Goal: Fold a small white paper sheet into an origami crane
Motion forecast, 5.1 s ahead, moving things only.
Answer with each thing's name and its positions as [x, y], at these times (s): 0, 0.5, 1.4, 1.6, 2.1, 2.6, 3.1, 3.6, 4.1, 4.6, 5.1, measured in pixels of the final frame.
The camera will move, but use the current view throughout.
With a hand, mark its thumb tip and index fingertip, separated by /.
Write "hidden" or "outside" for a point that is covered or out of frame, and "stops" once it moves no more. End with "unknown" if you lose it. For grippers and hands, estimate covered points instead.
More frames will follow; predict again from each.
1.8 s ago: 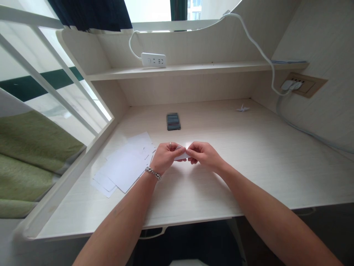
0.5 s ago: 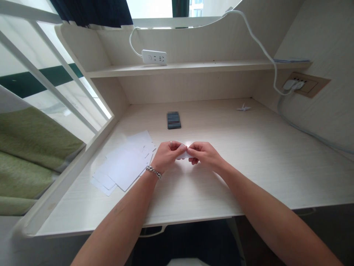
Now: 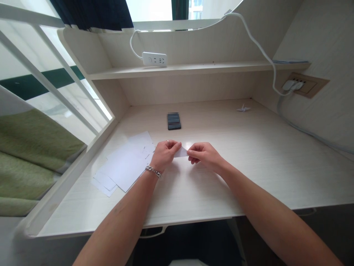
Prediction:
small folded white paper: [182, 152] [183, 153] [184, 155] [184, 155] [186, 156] [187, 155] [189, 157] [177, 148] [176, 146] [188, 163] [195, 152]
left hand: [185, 144]/[182, 149] [185, 144]/[183, 149] [188, 146]/[185, 151] [188, 147]/[184, 152] [187, 150]/[186, 151] [188, 148]/[187, 150] [190, 149]/[187, 152] [176, 140]/[173, 142] [176, 139]/[173, 140] [187, 154]/[188, 157] [182, 152]/[182, 154]
right hand: [187, 152]/[188, 156] [187, 151]/[189, 155] [186, 153]/[188, 157] [186, 153]/[189, 159] [188, 152]/[188, 155] [189, 150]/[189, 153] [190, 153]/[192, 157] [193, 149]/[193, 151] [193, 148]/[193, 151] [189, 149]/[190, 153] [197, 140]/[198, 145]

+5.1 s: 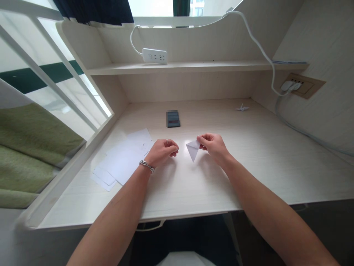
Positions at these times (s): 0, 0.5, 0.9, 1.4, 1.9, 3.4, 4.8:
small folded white paper: [193, 149] [183, 153] [173, 144] [184, 141] [184, 141] [183, 140] [186, 143]
left hand: [180, 149]/[180, 151] [182, 146]/[181, 148] [171, 137]/[169, 140] [181, 140]/[179, 144] [186, 145]/[182, 146] [181, 141]/[180, 143] [182, 140]/[183, 141]
right hand: [195, 138]/[196, 143] [187, 149]/[186, 152] [188, 145]/[188, 146] [184, 140]/[182, 143] [183, 143]/[183, 143] [188, 139]/[182, 141] [187, 143]/[184, 138]

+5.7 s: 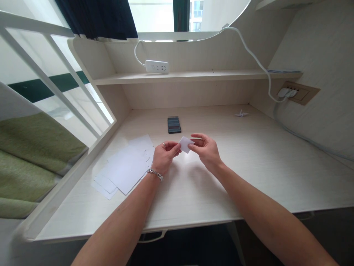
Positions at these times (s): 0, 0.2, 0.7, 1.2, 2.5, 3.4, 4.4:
left hand: [182, 145]/[179, 146] [188, 152]/[183, 148] [186, 149]/[183, 142] [187, 148]/[185, 142] [192, 155]/[187, 155] [188, 149]/[183, 148] [188, 150]/[185, 152]
right hand: [187, 145]/[191, 136] [189, 145]/[191, 133] [187, 145]/[186, 142] [186, 145]/[185, 144] [188, 143]/[189, 144] [193, 138]/[195, 138] [187, 145]/[188, 147]

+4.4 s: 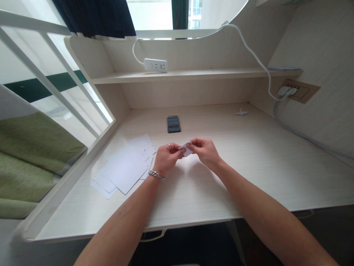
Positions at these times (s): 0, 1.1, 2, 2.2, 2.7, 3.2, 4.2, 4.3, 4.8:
left hand: [188, 150]/[184, 151] [190, 149]/[186, 156] [183, 146]/[182, 146] [183, 145]/[181, 146] [184, 146]/[181, 147] [182, 149]/[181, 144] [183, 149]/[182, 147] stops

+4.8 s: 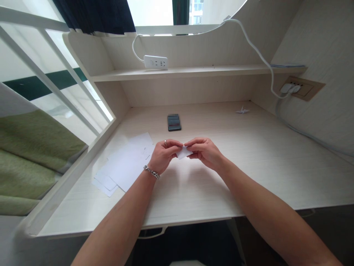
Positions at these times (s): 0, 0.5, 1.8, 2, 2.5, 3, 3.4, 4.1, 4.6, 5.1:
left hand: [182, 149]/[182, 146] [185, 151]/[185, 151] [183, 149]/[182, 149] [182, 148]/[181, 146] [180, 148]/[181, 145] [182, 151]/[183, 149] [183, 150]/[181, 147] [183, 146]/[180, 143] [176, 139]/[175, 135] [182, 145]/[179, 141]

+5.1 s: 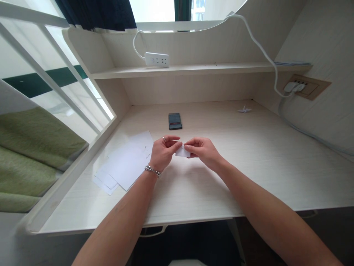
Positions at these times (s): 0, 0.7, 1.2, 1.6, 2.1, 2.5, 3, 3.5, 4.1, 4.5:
small folded white paper: [183, 151] [183, 150] [183, 154] [184, 154] [183, 153] [183, 150] [181, 150] [186, 156] [182, 148] [187, 156]
left hand: [184, 144]/[180, 139] [180, 140]/[179, 138] [186, 148]/[180, 141] [184, 145]/[181, 140] [184, 145]/[182, 147] [183, 143]/[180, 146] [182, 142]/[179, 145] [187, 147]/[184, 149] [182, 141]/[178, 143] [185, 151]/[186, 155]
right hand: [184, 146]/[185, 147] [185, 147]/[186, 147] [183, 149]/[184, 152] [184, 148]/[185, 153] [184, 149]/[186, 153] [185, 148]/[186, 151] [187, 147]/[187, 151] [188, 151]/[189, 154] [188, 146]/[188, 148] [188, 149]/[188, 152]

